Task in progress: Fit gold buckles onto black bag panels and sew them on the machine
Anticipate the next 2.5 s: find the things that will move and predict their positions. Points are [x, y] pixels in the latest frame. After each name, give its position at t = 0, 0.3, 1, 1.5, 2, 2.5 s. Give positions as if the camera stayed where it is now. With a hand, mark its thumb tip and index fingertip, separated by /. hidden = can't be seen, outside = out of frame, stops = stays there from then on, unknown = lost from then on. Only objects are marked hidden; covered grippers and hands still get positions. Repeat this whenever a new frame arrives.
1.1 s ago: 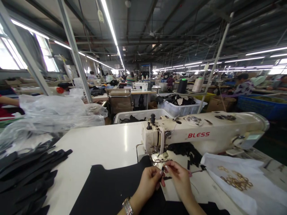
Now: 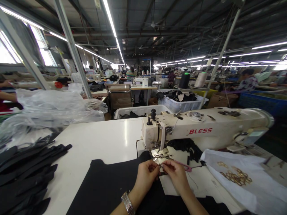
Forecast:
gold buckle: [160, 165] [162, 168] [161, 166] [159, 165] [160, 167] [161, 172]
small black strap loop: [161, 169] [163, 169] [162, 167] [161, 165] [162, 169] [163, 174]
left hand: [162, 166]/[160, 170] [164, 167]/[162, 170] [162, 167]/[158, 167] [161, 167]/[154, 168] [162, 167]/[155, 169] [161, 174]/[165, 171]
right hand: [162, 164]/[162, 165] [163, 163]/[162, 165] [164, 165]/[162, 167] [162, 167]/[161, 169] [163, 168]/[162, 170] [165, 170]/[166, 174]

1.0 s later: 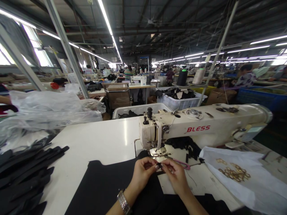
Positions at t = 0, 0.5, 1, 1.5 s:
gold buckle: [158, 165] [157, 165] [158, 166] [159, 171]
small black strap loop: [160, 167] [159, 165] [160, 168] [161, 174]
left hand: [159, 167]/[155, 167] [158, 167]/[152, 168] [160, 167]/[153, 169] [159, 173]/[162, 170]
right hand: [161, 164]/[160, 167] [159, 167]/[159, 168] [160, 167]/[160, 170] [163, 169]/[164, 173]

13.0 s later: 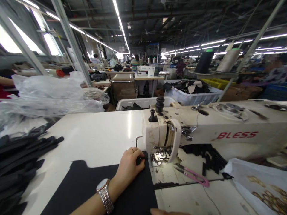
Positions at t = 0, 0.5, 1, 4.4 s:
black bag panel: [96, 190] [86, 208] [51, 60] hidden
small black strap loop: [139, 160] [124, 165] hidden hidden
left hand: [141, 159]/[144, 158] [111, 157]/[112, 155] unknown

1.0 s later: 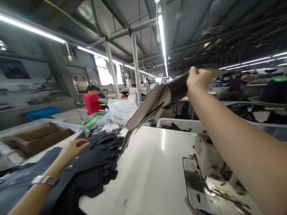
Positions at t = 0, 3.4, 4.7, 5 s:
black bag panel: hidden [178, 209] [179, 193] [179, 193]
right hand: [194, 67]/[192, 78] outside outside outside

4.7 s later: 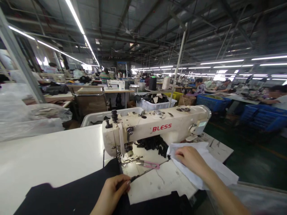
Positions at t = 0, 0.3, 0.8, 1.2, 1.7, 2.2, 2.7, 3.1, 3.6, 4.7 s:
gold buckle: hidden [181, 153] [149, 159] [127, 172] [124, 175] [125, 177] [125, 178] [122, 182] [122, 178] [120, 179]
small black strap loop: [133, 179] [133, 179] [128, 178] [123, 176] [122, 176] [123, 180] [123, 180] [123, 184] [123, 182] [122, 181]
left hand: [131, 181]/[131, 187] [131, 180]/[131, 187] [129, 178]/[127, 184] [121, 177]/[122, 183] [121, 176]/[122, 180] [123, 178]/[124, 179] [120, 183]/[125, 182] [121, 186]/[119, 186] [122, 183]/[118, 188] [120, 179]/[116, 181]
right hand: [177, 157]/[175, 163] [184, 154]/[181, 155] [149, 158]/[152, 160] [128, 172]/[131, 173] [127, 174]/[125, 177] [125, 175]/[127, 176] [126, 174]/[128, 177] [122, 181]/[125, 182] [122, 180]/[123, 179] [124, 182]/[124, 184]

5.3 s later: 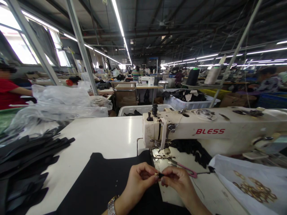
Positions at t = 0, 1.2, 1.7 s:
gold buckle: [157, 174] [157, 176] [164, 177]
left hand: [159, 177]/[153, 177] [161, 178]/[159, 179] [160, 183]/[165, 181]
right hand: [160, 180]/[162, 179] [160, 176]/[160, 182] [165, 175]/[167, 183]

